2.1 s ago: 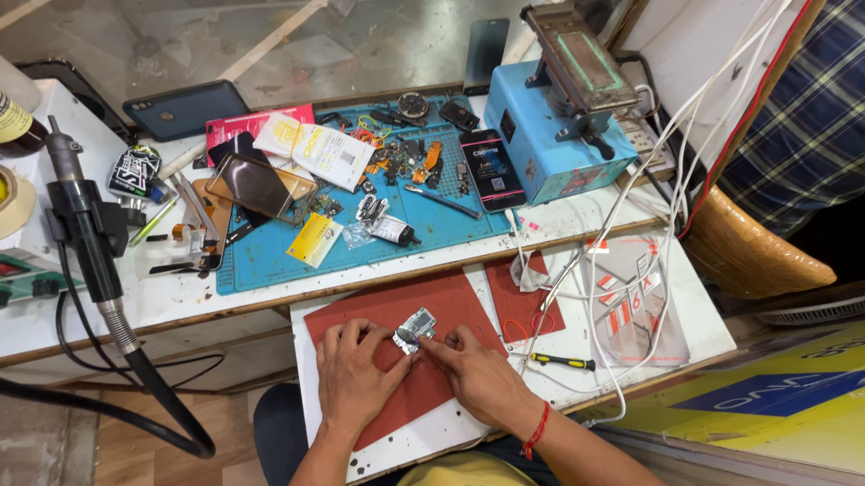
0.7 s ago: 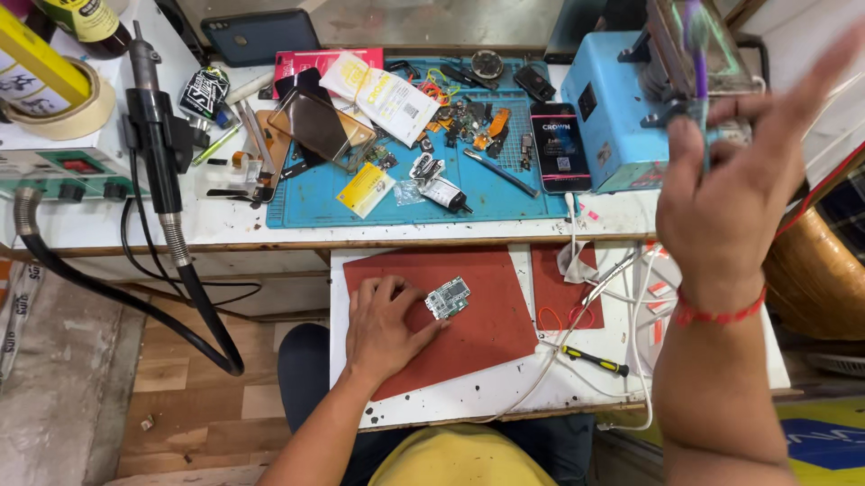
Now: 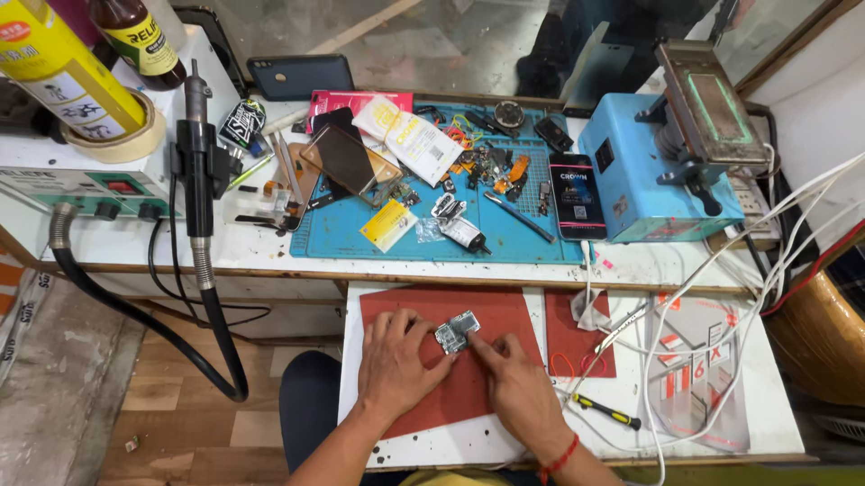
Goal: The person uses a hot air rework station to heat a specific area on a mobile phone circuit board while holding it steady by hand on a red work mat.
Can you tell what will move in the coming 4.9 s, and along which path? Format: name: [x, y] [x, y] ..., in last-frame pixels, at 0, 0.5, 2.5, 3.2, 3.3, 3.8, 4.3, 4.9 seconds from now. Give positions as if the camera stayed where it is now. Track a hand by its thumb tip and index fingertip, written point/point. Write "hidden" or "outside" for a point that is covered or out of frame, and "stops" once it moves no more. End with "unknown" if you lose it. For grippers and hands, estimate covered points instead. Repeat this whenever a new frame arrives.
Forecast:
purple toothbrush: [473, 340] [470, 343] [458, 121] [462, 359] [471, 339] [470, 329] [476, 344] [496, 300]
right hand: [493, 369]/[471, 334] [493, 373]/[469, 335] [460, 155]/[450, 67] [494, 394]/[464, 354] [498, 374]/[470, 333] [496, 374]/[467, 335] [503, 379]/[475, 339] [517, 340]/[497, 300]

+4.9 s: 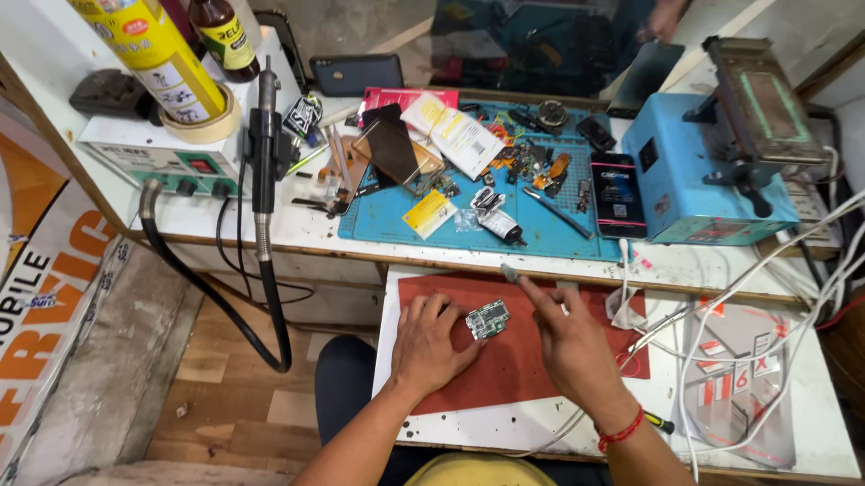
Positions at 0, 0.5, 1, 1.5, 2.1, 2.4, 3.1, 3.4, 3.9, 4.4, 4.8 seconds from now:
purple toothbrush: [522, 283] [510, 292] [723, 258] [492, 338] [507, 321] [510, 314] [506, 321] [502, 329] [508, 319] [510, 336] outside
right hand: [540, 323]/[522, 283] [540, 326]/[528, 288] [713, 288]/[727, 255] [518, 363]/[490, 334] [531, 355]/[508, 320] [533, 348]/[511, 313] [530, 349]/[506, 318] [525, 361]/[497, 323] [534, 355]/[510, 318] [517, 355]/[510, 321] outside

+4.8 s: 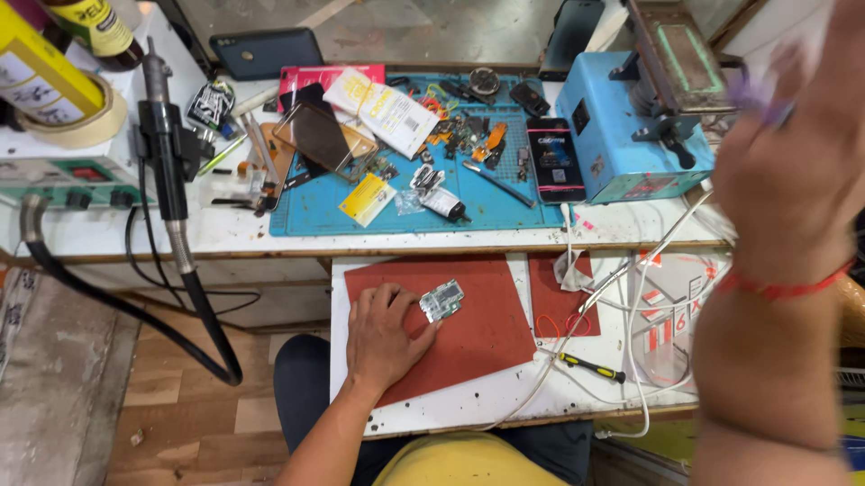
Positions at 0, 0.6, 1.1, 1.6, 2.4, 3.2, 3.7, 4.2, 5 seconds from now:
purple toothbrush: [760, 103] outside outside outside hidden [448, 326] [452, 318] [457, 308] [459, 294]
right hand: [761, 68]/[757, 54] outside outside outside unknown

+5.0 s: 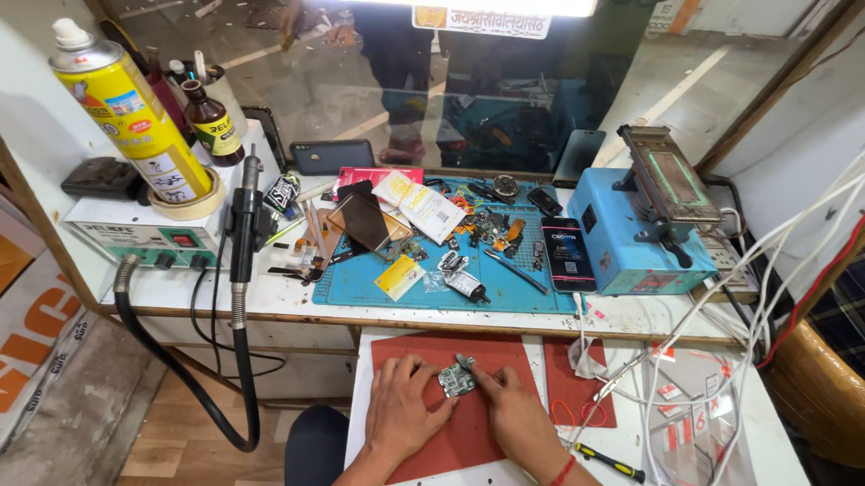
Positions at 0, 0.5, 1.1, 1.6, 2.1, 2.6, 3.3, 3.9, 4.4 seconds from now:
purple toothbrush: [473, 370] [485, 346] [475, 320] [455, 388] [457, 394] [452, 394] [446, 394] [462, 382] [467, 375]
right hand: [496, 409]/[468, 371] [500, 368]/[484, 328] [505, 343]/[466, 309] [485, 413]/[460, 377] [484, 419]/[461, 385] [486, 417]/[455, 386] [480, 418]/[449, 387] [487, 419]/[459, 386] [486, 418]/[462, 382]

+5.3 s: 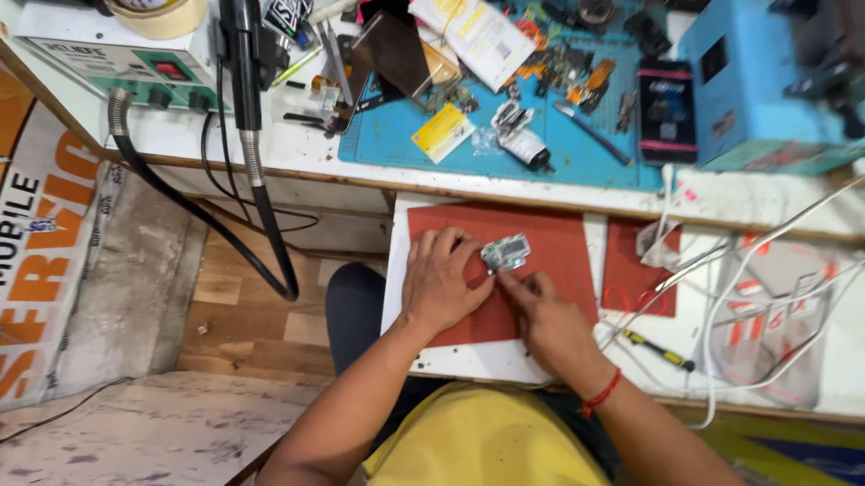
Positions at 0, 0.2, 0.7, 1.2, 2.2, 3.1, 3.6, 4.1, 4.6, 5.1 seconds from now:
purple toothbrush: [501, 273] [511, 268] [509, 267] [508, 253] [506, 260] outside [496, 276] [490, 280] [552, 241] [510, 246]
small green phone circuit board: [504, 252] [503, 253] [503, 250] [494, 249] [495, 254] [492, 259] [488, 266] [490, 267] [481, 258] [486, 260]
left hand: [492, 280]/[480, 245] [488, 282]/[475, 250] [489, 256]/[472, 199] [485, 280]/[471, 238] [487, 279]/[474, 247] [482, 286]/[472, 252] [480, 290]/[464, 251] stops
right hand: [529, 306]/[506, 266] [533, 304]/[514, 268] [526, 296]/[507, 259] [535, 288]/[514, 248] [537, 289]/[514, 254] outside [538, 300]/[509, 262] [521, 306]/[494, 271] [548, 283]/[544, 249] [525, 292]/[501, 255]

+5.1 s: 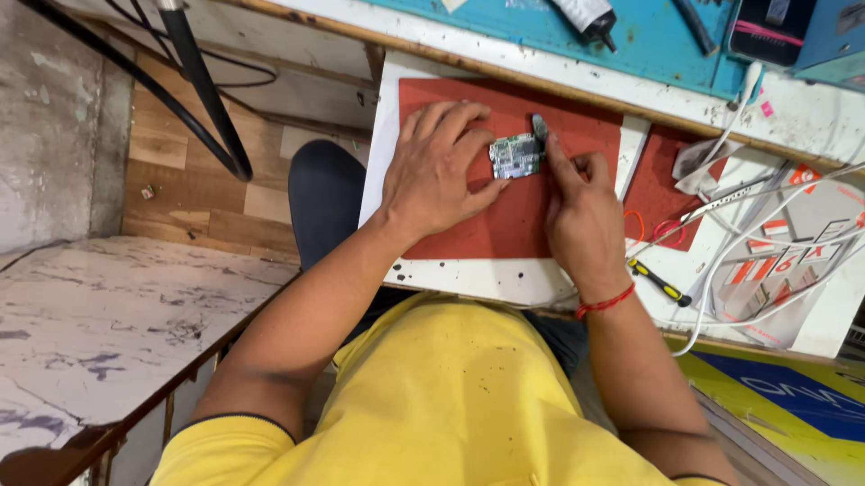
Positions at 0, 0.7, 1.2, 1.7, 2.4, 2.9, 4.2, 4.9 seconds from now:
purple toothbrush: [547, 140] [553, 156] [591, 135] [554, 151] [516, 167] [539, 166] [545, 173] [528, 175]
right hand: [552, 201]/[534, 151] [563, 209]/[547, 161] [589, 186]/[577, 149] [722, 146]/[724, 92] [541, 210]/[515, 166] [559, 212]/[540, 166] [560, 220]/[547, 166] [563, 217]/[531, 171]

